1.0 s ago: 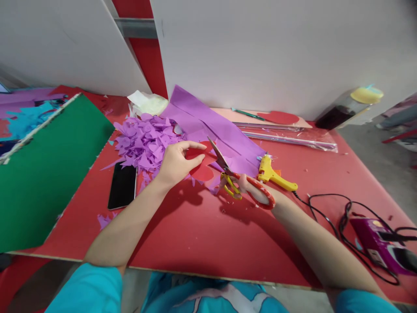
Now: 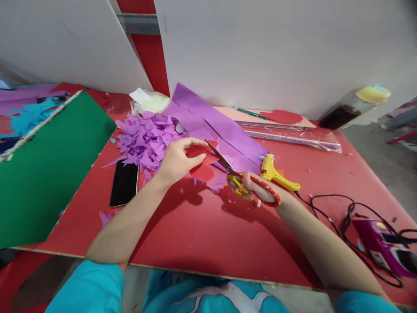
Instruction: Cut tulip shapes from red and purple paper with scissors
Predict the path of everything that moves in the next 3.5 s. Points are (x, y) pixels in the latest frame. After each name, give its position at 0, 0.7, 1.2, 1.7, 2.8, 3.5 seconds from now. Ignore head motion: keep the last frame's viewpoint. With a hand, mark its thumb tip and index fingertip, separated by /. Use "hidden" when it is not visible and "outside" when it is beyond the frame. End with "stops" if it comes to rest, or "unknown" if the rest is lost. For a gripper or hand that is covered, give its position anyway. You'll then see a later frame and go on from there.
red and yellow handled scissors: (234, 173) (233, 173) (233, 174) (233, 175) hidden (254, 149)
red paper tulip template: (203, 161) (205, 162) (205, 164) (205, 164) (202, 155) (222, 169)
left hand: (205, 155)/(207, 145) (202, 157)/(207, 145) (203, 157)/(208, 146) (203, 158)/(208, 141) (203, 153)/(197, 122) (219, 168)/(217, 142)

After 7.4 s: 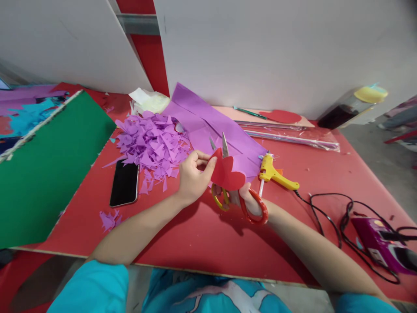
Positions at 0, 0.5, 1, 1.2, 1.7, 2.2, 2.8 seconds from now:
left hand: (215, 158)/(211, 162) (216, 158)/(211, 162) (216, 159)/(212, 163) (216, 159)/(212, 164) (216, 160)/(212, 163) (216, 159)/(212, 163) (215, 155)/(212, 152)
right hand: (244, 180)/(218, 200) (245, 181)/(220, 203) (238, 180)/(219, 201) (235, 181)/(220, 201) (233, 181)/(222, 203) (231, 184)/(223, 204) (230, 188)/(233, 201)

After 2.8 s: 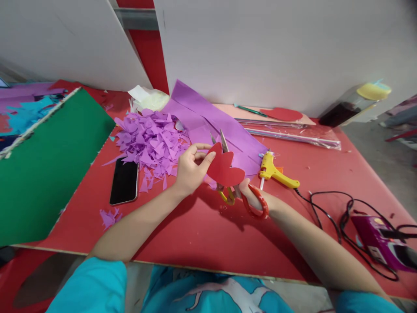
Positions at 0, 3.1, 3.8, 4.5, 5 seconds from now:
red paper tulip template: (225, 168) (227, 171) (223, 172) (214, 184) (206, 206)
purple paper tulip cutout: hidden (234, 186) (236, 182) (226, 184) (217, 190)
left hand: (214, 153)/(211, 150) (218, 156)/(214, 151) (219, 154)/(213, 148) (208, 169)/(211, 164) (209, 193)/(214, 180)

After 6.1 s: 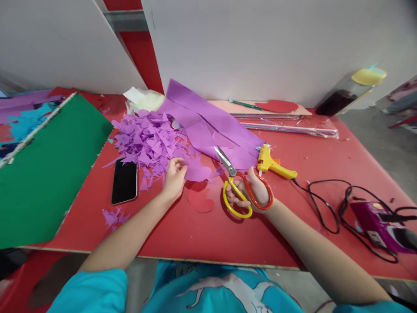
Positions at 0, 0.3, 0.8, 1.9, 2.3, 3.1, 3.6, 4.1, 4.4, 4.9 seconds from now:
red and yellow handled scissors: (233, 174) (236, 172) (235, 173) (242, 170) stops
red paper tulip template: (200, 199) (200, 199) (202, 197) (202, 171) (199, 177) (197, 173) (178, 165) (165, 178) (167, 181) (176, 174)
purple paper tulip cutout: (197, 170) (216, 186) stops
short purple paper strip: (208, 142) (208, 142) (208, 142) (208, 142) (212, 144) (211, 145) (201, 141) (198, 156) (196, 161) (196, 159)
left hand: (187, 166)/(184, 162) (207, 182)/(210, 167) (201, 196)/(195, 180) (205, 158)/(212, 164) (213, 152)/(213, 149) (207, 154)/(209, 153) (184, 144)/(191, 138) (180, 162)/(185, 166) (187, 165)/(186, 170) (191, 155)/(197, 153)
right hand: (249, 161)/(232, 190) (255, 162)/(232, 187) (254, 165)/(225, 189) (236, 185)/(231, 182) (232, 192)/(227, 186) stops

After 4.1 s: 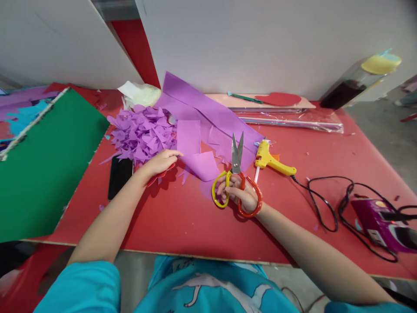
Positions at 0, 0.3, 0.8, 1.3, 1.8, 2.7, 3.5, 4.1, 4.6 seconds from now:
red paper tulip template: (160, 175) (162, 178) (170, 171) (183, 175) (192, 188) hidden hidden (194, 181) (194, 183)
left hand: (176, 158)/(181, 162) (183, 162)/(181, 166) (186, 151)/(193, 149) (191, 150)/(190, 160) (203, 174)/(199, 164) (191, 183)/(198, 178) (183, 173)/(197, 164) (189, 183)/(195, 173) (190, 190)/(192, 181)

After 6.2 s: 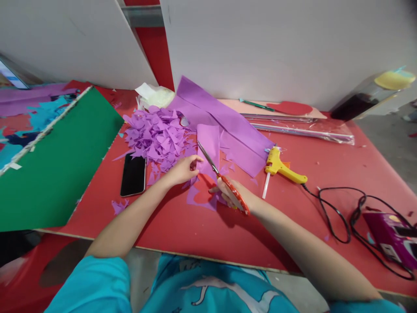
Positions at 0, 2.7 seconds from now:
red and yellow handled scissors: (220, 177) (273, 161)
red paper tulip template: (207, 180) (233, 168)
short purple paper strip: (208, 156) (234, 156)
left hand: (196, 171)/(203, 163) (232, 157)/(232, 132)
right hand: (210, 183)/(220, 193) (245, 169)/(254, 168)

